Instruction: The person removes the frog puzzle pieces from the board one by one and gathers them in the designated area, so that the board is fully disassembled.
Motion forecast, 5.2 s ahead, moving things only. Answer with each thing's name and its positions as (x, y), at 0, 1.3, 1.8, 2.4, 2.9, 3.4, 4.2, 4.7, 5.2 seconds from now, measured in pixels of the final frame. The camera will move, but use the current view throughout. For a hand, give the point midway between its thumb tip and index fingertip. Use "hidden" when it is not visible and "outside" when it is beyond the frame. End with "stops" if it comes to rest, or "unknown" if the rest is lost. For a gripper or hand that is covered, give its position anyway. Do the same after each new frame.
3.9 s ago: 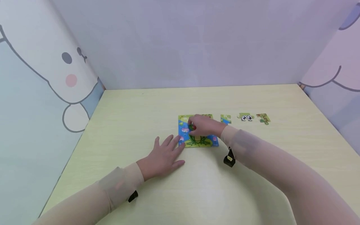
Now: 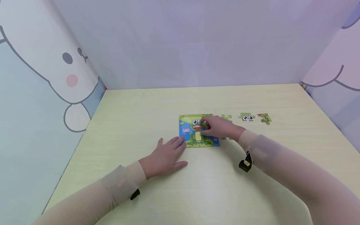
frog mouth and belly puzzle piece: (197, 129) (198, 128) (198, 128) (202, 125) (232, 121) (252, 131) (251, 131) hidden hidden

